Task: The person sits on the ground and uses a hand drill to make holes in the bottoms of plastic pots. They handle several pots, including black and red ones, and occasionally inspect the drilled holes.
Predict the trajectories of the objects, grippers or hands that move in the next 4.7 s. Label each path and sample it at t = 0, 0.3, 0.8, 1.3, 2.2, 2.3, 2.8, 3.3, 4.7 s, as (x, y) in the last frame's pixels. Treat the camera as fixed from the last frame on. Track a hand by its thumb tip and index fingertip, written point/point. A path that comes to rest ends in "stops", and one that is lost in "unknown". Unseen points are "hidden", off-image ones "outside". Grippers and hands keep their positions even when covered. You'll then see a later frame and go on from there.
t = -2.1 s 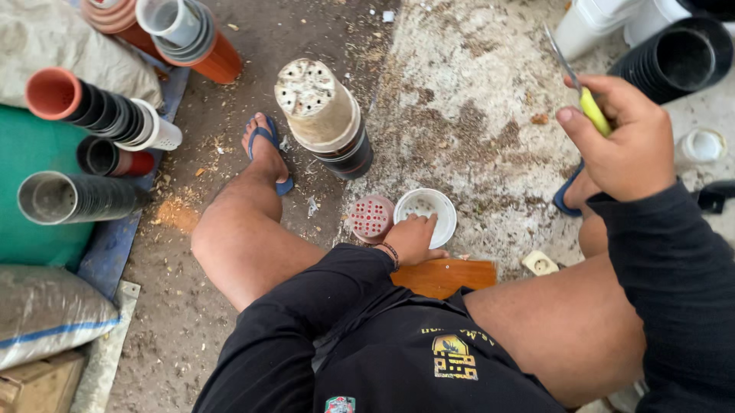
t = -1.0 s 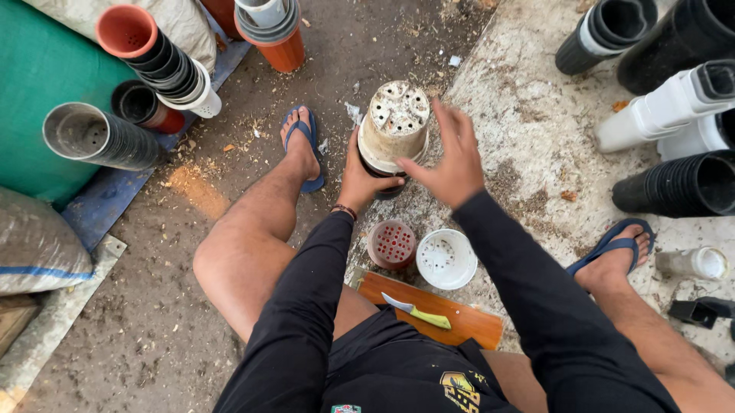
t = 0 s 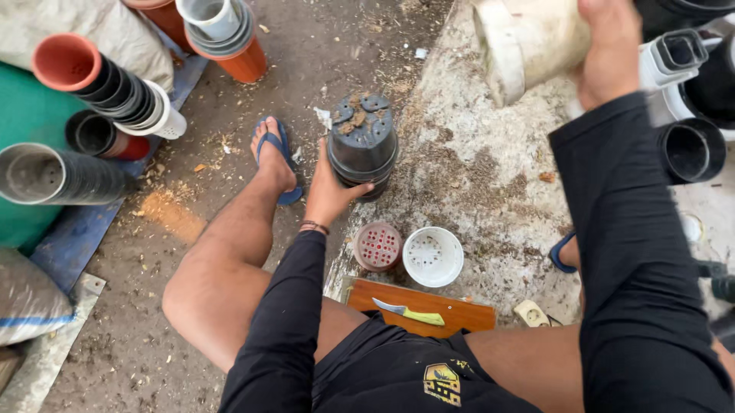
dirty cream plastic pot: (472, 142) (521, 146) (459, 153) (498, 126) (511, 149) (511, 167) (503, 194) (503, 175) (486, 173)
left hand: (372, 190)/(319, 141) (405, 226)/(386, 210) (440, 162)/(439, 153) (441, 172)/(433, 160) (443, 180)/(439, 172) (453, 182)/(447, 171) (503, 188)/(487, 152) (515, 210)/(487, 140) (453, 165)/(453, 136)

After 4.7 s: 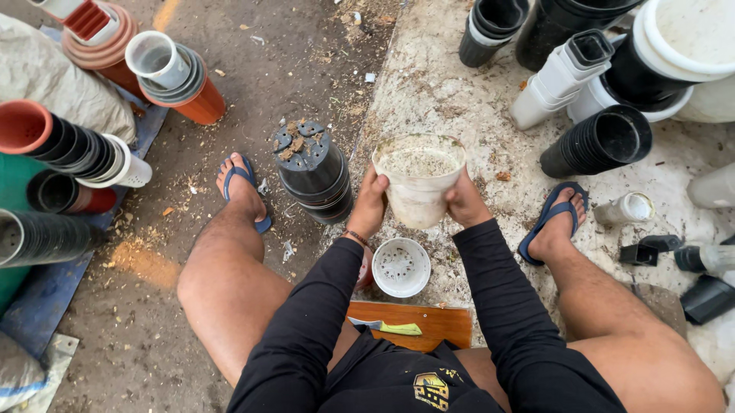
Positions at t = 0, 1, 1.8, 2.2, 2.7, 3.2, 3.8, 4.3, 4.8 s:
dirty cream plastic pot: (418, 179) (404, 184) (424, 163) hidden hidden hidden hidden hidden hidden
black plastic pot: (309, 158) (309, 158) (309, 158) (309, 158) (309, 158) (304, 166) (308, 112) (442, 117) (452, 153)
left hand: (382, 175)/(384, 151) (397, 179)/(396, 170) (384, 193)/(385, 192) (389, 222)/(397, 201) (319, 230)/(287, 213) (329, 203)/(273, 165) (323, 203)/(269, 168) (337, 189)/(293, 163) (452, 192)/(458, 184)
right hand: (456, 194)/(446, 138) (410, 179)/(411, 164) (443, 146)/(421, 150) (419, 3)/outside (294, 191)/(277, 105) (290, 185)/(279, 120) (297, 125)/(294, 41) (485, 101)/(443, 99) (486, 150)/(460, 148)

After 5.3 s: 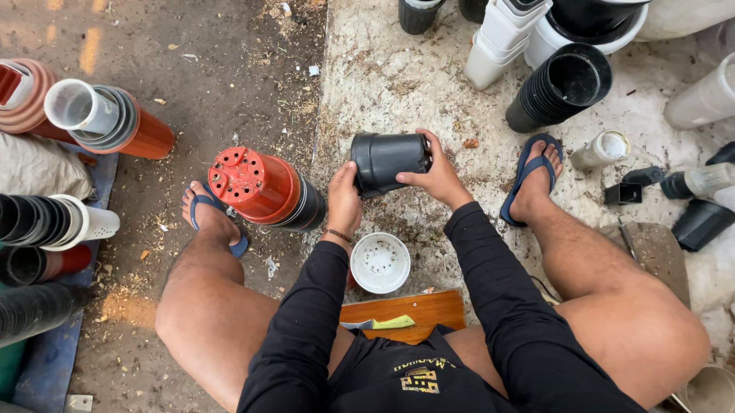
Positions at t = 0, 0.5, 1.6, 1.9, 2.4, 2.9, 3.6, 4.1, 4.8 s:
black plastic pot: (393, 162) (411, 160) (461, 167) (465, 167) (464, 177) (463, 184) (442, 183) (450, 139) (435, 137)
black plastic pot: hidden hidden (353, 163) (361, 150) (374, 120) (370, 130) (365, 131) (356, 130) (372, 136)
left hand: (351, 163)/(362, 158) (363, 160)/(377, 162) (317, 162)/(328, 158) (324, 152)/(340, 145) (341, 118)/(356, 123) (328, 121)/(344, 122) (330, 135)/(347, 133) stops
right hand: (399, 178)/(420, 129) (418, 177)/(435, 127) (456, 163)/(502, 128) (446, 171)/(487, 138) (482, 157)/(489, 153) (489, 160)/(481, 165) (470, 148)/(463, 156) (462, 112)/(447, 121) (453, 106)/(439, 108)

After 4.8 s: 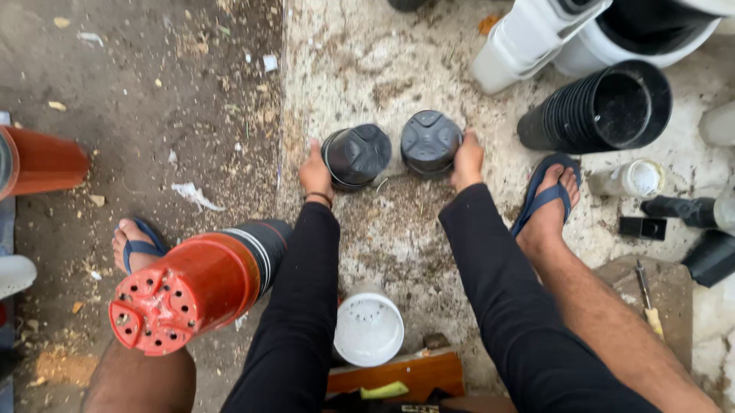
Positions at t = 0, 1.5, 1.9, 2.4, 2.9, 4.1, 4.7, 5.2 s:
black plastic pot: (432, 143) (505, 185) (552, 289) (435, 279) (381, 327) outside outside outside
black plastic pot: (356, 156) (392, 237) (424, 279) stops
soldering iron with wooden handle: (650, 310) (650, 310) (650, 310) (650, 310) (637, 329) outside outside outside
left hand: (301, 149)/(322, 146) (377, 197)/(366, 205) (549, 359)/(545, 242) (437, 320)/(413, 248) (387, 365)/(345, 304) outside outside outside
right hand: (462, 125)/(442, 125) (576, 140)/(541, 150) (659, 234)/(643, 230) (708, 391)/(694, 383) (660, 334)/(632, 326) outside outside outside

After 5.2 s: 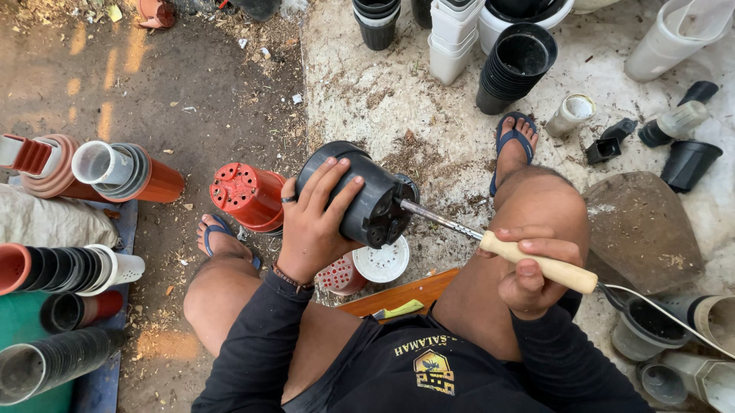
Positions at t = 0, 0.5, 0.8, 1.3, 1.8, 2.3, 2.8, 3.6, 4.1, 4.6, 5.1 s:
soldering iron with wooden handle: (491, 241) (483, 241) (509, 240) (497, 240) (496, 237) (500, 239) (490, 238) (499, 243) (489, 242) (488, 244) (492, 254)
left hand: (374, 232)/(360, 179) (376, 236)/(364, 180) (374, 235)/(351, 173) (373, 238)/(361, 180) (373, 234)/(357, 178) (368, 226)/(340, 170) (367, 228)/(349, 175) (372, 228)/(337, 169) (370, 229)/(343, 173) (372, 231)/(344, 171) (370, 227)/(338, 169)
right hand: (530, 260)/(533, 240) (518, 263)/(523, 242) (550, 259)/(551, 236) (537, 262)/(540, 239) (532, 260)/(537, 237) (543, 262)/(546, 237) (528, 261)/(531, 236) (537, 270)/(544, 244) (529, 267)/(532, 240) (528, 271)/(537, 246) (535, 281)/(535, 251)

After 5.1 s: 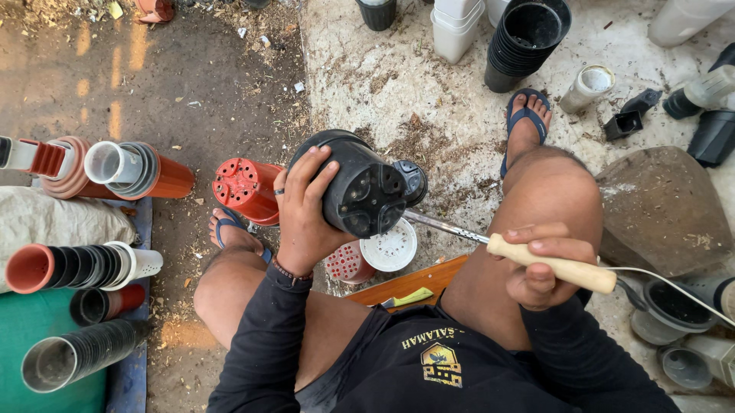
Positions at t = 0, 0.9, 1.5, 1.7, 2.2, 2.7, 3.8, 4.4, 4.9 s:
soldering iron with wooden handle: (497, 244) (492, 243) (483, 247) (479, 246) (497, 246) (476, 245) (471, 242) (470, 248) (471, 249)
right hand: (543, 271)/(544, 240) (537, 276)/(539, 245) (523, 275)/(525, 246) (519, 276)/(519, 246) (541, 270)/(540, 241) (518, 274)/(520, 245) (512, 272)/(515, 241) (513, 278)/(514, 247) (512, 276)/(515, 247)

